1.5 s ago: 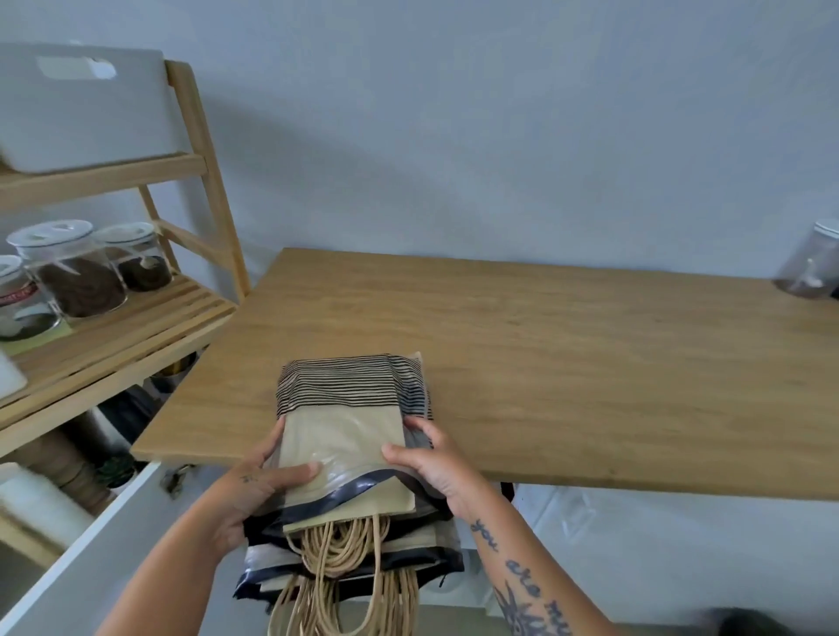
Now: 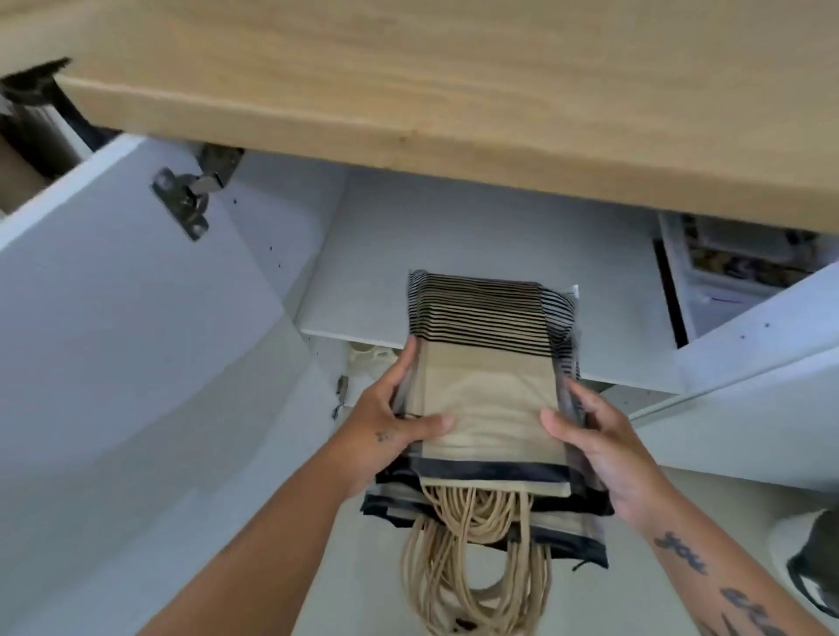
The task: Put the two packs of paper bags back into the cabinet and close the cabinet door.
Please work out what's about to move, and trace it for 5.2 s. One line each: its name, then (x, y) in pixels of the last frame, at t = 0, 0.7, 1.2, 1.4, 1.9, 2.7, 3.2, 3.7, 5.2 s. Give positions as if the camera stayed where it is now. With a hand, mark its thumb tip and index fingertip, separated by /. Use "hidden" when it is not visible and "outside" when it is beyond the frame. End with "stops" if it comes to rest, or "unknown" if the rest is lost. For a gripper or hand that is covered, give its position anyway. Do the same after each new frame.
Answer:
two packs of brown paper bags: (489, 413) (500, 266) (495, 257) (499, 254) (498, 281) (498, 281) (498, 281) (498, 281) hidden
white cabinet door: (131, 393) (131, 393) (131, 393) (131, 393) (131, 393) outside outside outside (533, 343)
left hand: (457, 424)/(419, 331) (483, 253)/(472, 214) (478, 253)/(462, 217) (462, 251)/(446, 229) (365, 387)/(356, 331) outside outside outside (778, 249)/(643, 220)
right hand: (537, 424)/(544, 370) (542, 275)/(542, 234) (533, 267)/(542, 232) (539, 272)/(553, 243) (567, 368)/(596, 288) (628, 297)/(700, 121) (657, 324)/(705, 131) outside/(837, 124) outside

